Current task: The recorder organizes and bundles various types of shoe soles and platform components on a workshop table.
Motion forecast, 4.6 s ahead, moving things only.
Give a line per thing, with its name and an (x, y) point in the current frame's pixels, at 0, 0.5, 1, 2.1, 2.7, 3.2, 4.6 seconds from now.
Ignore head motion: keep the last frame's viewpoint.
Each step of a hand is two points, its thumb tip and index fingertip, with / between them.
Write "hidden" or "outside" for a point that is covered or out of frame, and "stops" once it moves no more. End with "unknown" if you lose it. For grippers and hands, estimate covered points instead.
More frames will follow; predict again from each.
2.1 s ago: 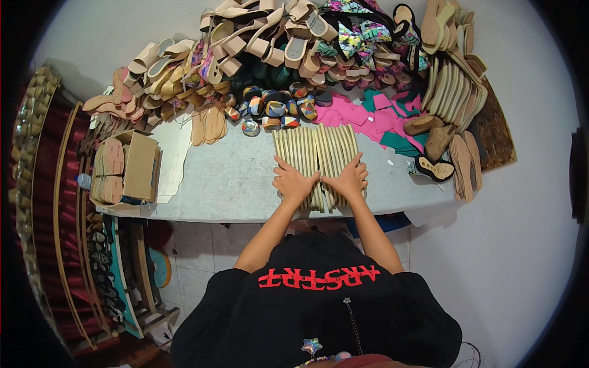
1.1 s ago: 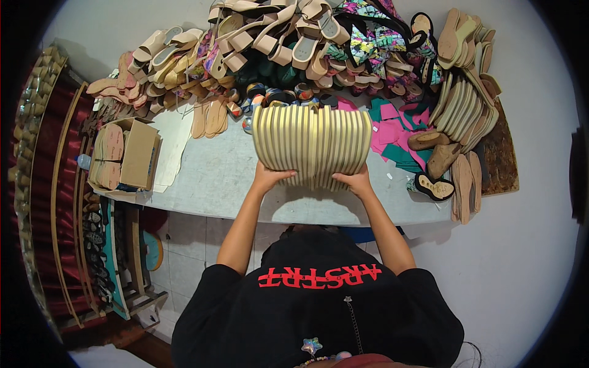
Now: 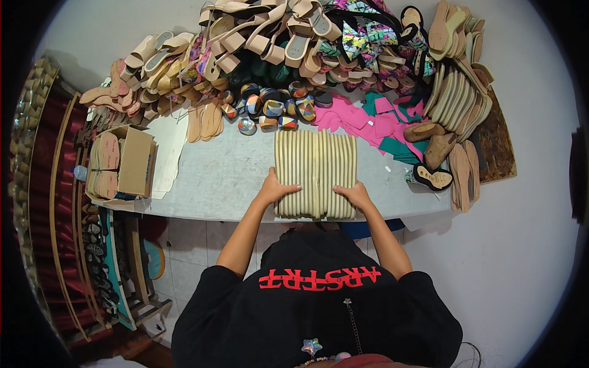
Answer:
stack of beige insoles: (316, 174) (316, 175) (315, 174) (320, 174) (314, 175) (292, 168) (245, 167)
left hand: (300, 189)/(280, 168) (310, 198)/(279, 168) (331, 195)/(285, 171) (302, 183)/(272, 169) (298, 179)/(266, 167) (265, 168)/(256, 171) (231, 160)/(244, 152)
right hand: (335, 190)/(341, 183) (336, 188)/(356, 180) (347, 178)/(357, 173) (354, 157)/(370, 138) (355, 167)/(346, 165) (316, 161)/(301, 163) (281, 144)/(282, 155)

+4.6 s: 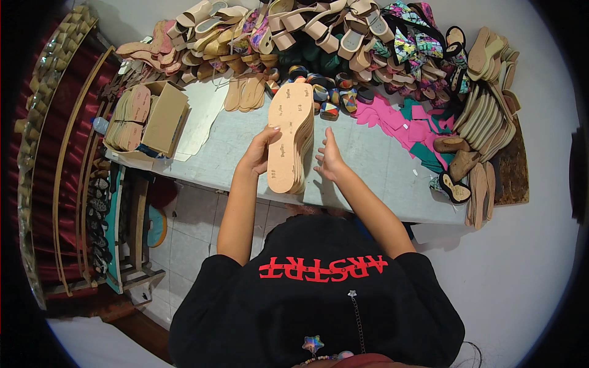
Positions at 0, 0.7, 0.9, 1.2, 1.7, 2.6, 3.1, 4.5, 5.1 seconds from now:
thin grey tying string: hidden hidden hidden (217, 85) (217, 85) (217, 85) (216, 80) (180, 48) (257, 111)
left hand: (277, 128)/(288, 125) (273, 124)/(291, 127) (267, 122)/(290, 126) (260, 122)/(286, 127) unknown
right hand: (328, 124)/(320, 138) (319, 130)/(294, 135) (329, 126)/(315, 138) (337, 127)/(326, 139) (345, 137)/(332, 143) (370, 167)/(370, 164) (374, 209)/(381, 206) (341, 22)/(342, 32) (356, 110)/(360, 112)

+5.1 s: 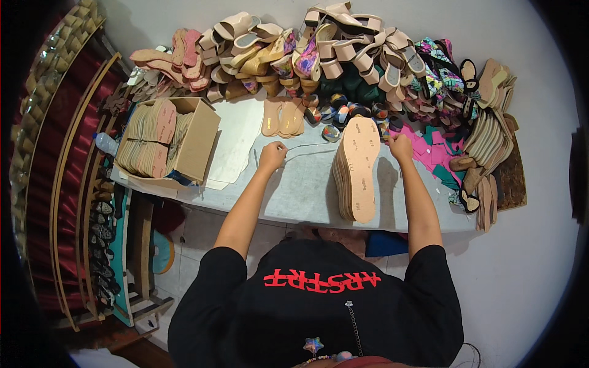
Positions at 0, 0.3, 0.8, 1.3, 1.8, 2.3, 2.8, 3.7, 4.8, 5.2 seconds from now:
stack of beige insoles: (357, 167) (357, 167) (357, 167) (357, 169) (335, 170) (313, 176) (331, 166) (359, 164) (344, 167) (342, 177)
thin grey tying string: (327, 143) (332, 143) (377, 148) stops
left hand: (287, 150)/(285, 151) (300, 154)/(297, 151) (326, 161)/(321, 163) (359, 162)/(342, 149) (328, 165)/(314, 152) (273, 176)/(277, 164) (302, 171)/(294, 157) (336, 173)/(328, 163) (314, 165)/(305, 158) (310, 173)/(304, 171)
right hand: (390, 138)/(392, 139) (392, 155)/(394, 156) (383, 152)/(383, 159) (365, 164)/(348, 169) (355, 164)/(348, 176) (332, 179)/(337, 182) (348, 176)/(353, 172) (375, 171)/(377, 165) (358, 175)/(364, 170) (364, 179)/(365, 182)

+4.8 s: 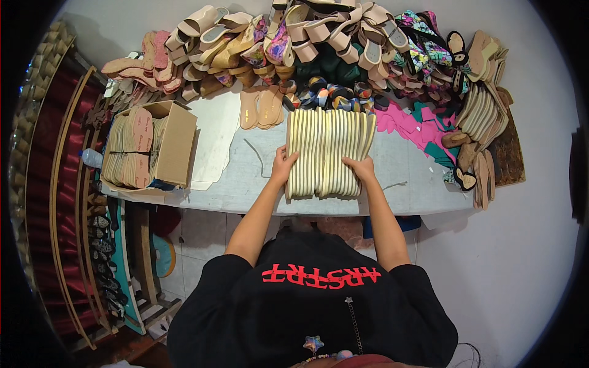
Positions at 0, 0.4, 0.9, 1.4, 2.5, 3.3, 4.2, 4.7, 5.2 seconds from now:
stack of beige insoles: (328, 154) (327, 165) (320, 165) (326, 164) stops
left hand: (298, 154)/(289, 146) (295, 162)/(288, 160) (269, 175)/(270, 168) (281, 174)/(282, 160) (293, 190)/(281, 166) (314, 213)/(316, 176) (315, 207)/(315, 178) stops
right hand: (345, 160)/(352, 154) (351, 163)/(353, 166) (369, 168)/(364, 167) (349, 170)/(367, 165) (365, 170)/(369, 163) (364, 167)/(366, 160) (350, 172)/(366, 156) (348, 170)/(368, 154) (343, 205)/(362, 165)

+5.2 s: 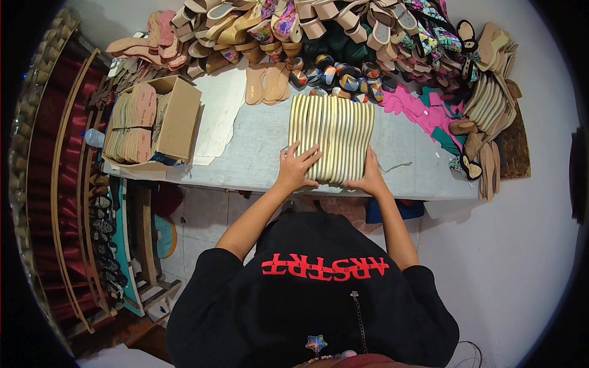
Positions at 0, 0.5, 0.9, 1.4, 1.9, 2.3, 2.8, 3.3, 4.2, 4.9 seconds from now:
thin grey tying string: (382, 168) (382, 168) (382, 168) (382, 168) (382, 168) (382, 168) (382, 168) (382, 168) (382, 168) (285, 156)
left hand: (314, 186)/(320, 154) (315, 183)/(320, 155) (321, 183)/(320, 155) (319, 184)/(329, 154) (329, 185)/(329, 154) (331, 183)/(328, 154) (323, 188)/(329, 154) (324, 190)/(328, 154) (330, 184)/(330, 155) (286, 156)/(285, 144)
right hand: (347, 185)/(368, 144) (343, 190)/(366, 147) (343, 190)/(361, 152) (348, 187)/(363, 149) (342, 189)/(361, 146) (341, 187)/(360, 147) (364, 130)/(380, 116) (360, 114)/(365, 92) (352, 110)/(356, 96) (321, 145)/(365, 131)

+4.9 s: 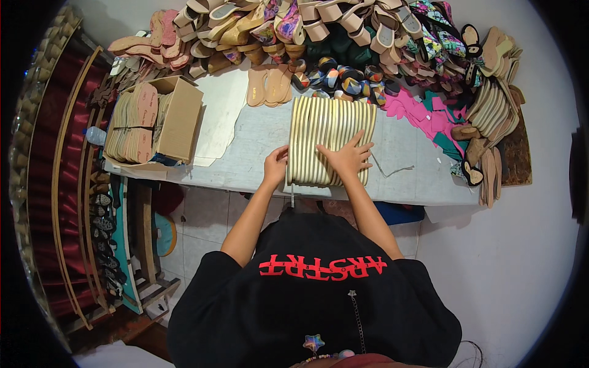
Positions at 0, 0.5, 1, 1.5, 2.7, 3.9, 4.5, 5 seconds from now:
thin grey tying string: (285, 158) (287, 154) (288, 151) (290, 149) (293, 147) (366, 154) (368, 151) (361, 146)
left hand: (287, 158)/(286, 146) (285, 160)/(287, 154) (286, 155)/(284, 153) (285, 155)/(286, 153) (301, 143)/(299, 146) (350, 167)/(344, 163) (352, 166)/(348, 163) (353, 165)/(350, 160)

